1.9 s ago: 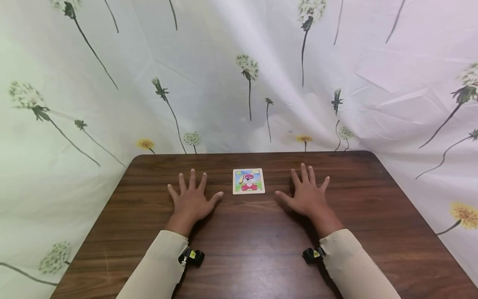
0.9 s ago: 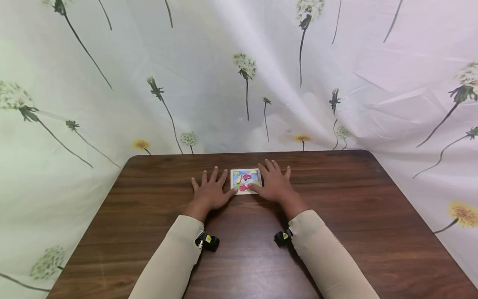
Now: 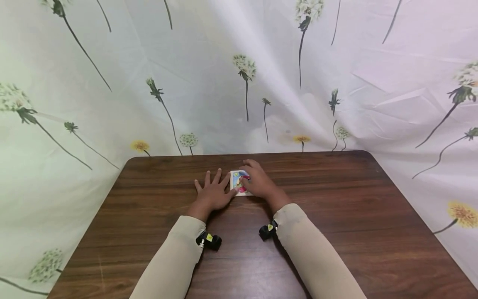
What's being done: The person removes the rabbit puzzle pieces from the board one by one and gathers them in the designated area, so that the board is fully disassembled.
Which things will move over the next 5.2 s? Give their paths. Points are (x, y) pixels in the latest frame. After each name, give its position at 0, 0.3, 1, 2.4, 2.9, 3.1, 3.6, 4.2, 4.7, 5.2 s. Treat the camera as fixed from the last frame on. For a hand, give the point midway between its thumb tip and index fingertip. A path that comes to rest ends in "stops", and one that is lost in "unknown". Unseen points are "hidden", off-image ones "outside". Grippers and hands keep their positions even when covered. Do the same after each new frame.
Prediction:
green and blue corner puzzle piece: (236, 175) (236, 175) (236, 176) (236, 175) (236, 175) (235, 175) (236, 174) (238, 172) (248, 170) (257, 170)
right hand: (231, 174) (230, 173) (228, 175) (229, 175) (228, 175) (228, 175) (228, 174) (230, 172) (241, 170) (250, 170)

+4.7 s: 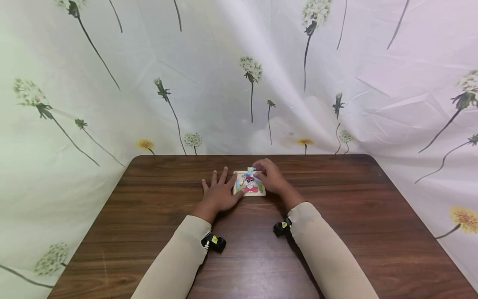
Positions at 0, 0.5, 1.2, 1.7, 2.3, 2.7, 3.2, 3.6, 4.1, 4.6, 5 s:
green and blue corner puzzle piece: (252, 170) (261, 170) (269, 171) (270, 175) (270, 176) (270, 176) (269, 176) hidden hidden hidden hidden
left hand: (230, 181) (240, 187) (256, 200) stops
right hand: (244, 170) (253, 170) (261, 171) (263, 174) (263, 174) (262, 174) (258, 173) (251, 172) (246, 173) (241, 174) (239, 175)

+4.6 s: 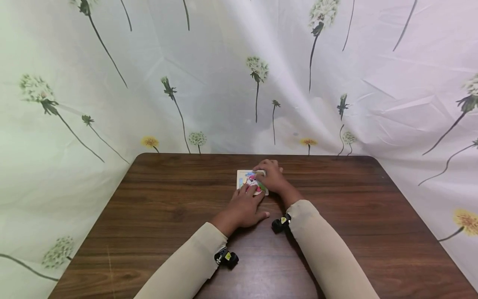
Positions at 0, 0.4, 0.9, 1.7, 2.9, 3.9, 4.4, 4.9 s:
blue and pink edge puzzle piece: (251, 175) (251, 175) (251, 175) (252, 173) (252, 174) (258, 171) (267, 170) (277, 171)
right hand: (245, 173) (243, 174) (240, 174) (238, 175) (241, 173) (248, 170) (257, 169) (266, 170)

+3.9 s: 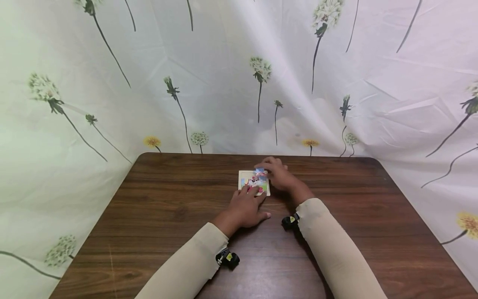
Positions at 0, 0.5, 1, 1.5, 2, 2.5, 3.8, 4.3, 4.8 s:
blue and pink edge puzzle piece: (260, 172) (269, 171) (279, 172) (284, 173) (287, 175) (286, 175) (285, 175) (285, 175) hidden
right hand: (250, 170) (259, 170) (268, 171) (274, 172) (277, 174) (277, 175) (274, 173) (264, 173) (255, 175)

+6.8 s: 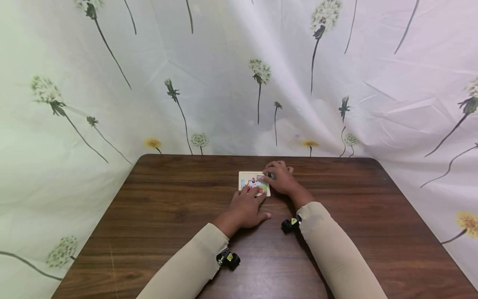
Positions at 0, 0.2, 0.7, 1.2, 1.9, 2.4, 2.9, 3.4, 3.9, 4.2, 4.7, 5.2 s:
yellow and blue corner puzzle piece: (261, 177) (262, 177) (261, 177) (261, 177) (264, 176) (275, 174) (287, 174) (295, 176) stops
right hand: (252, 176) (252, 176) (253, 177) (253, 177) (255, 175) (267, 174) (280, 174) (288, 176) stops

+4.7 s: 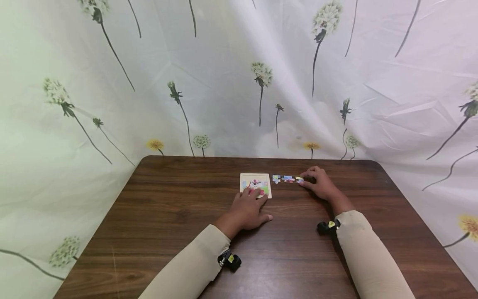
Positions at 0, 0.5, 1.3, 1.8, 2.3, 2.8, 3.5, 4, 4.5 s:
left hand: (260, 205) (260, 205) (260, 205) (252, 195) (241, 188) (236, 186) (253, 205) (255, 207) unknown
right hand: (290, 179) (290, 179) (292, 176) (290, 173) (280, 171) (265, 173) (247, 177) (241, 180) (240, 183)

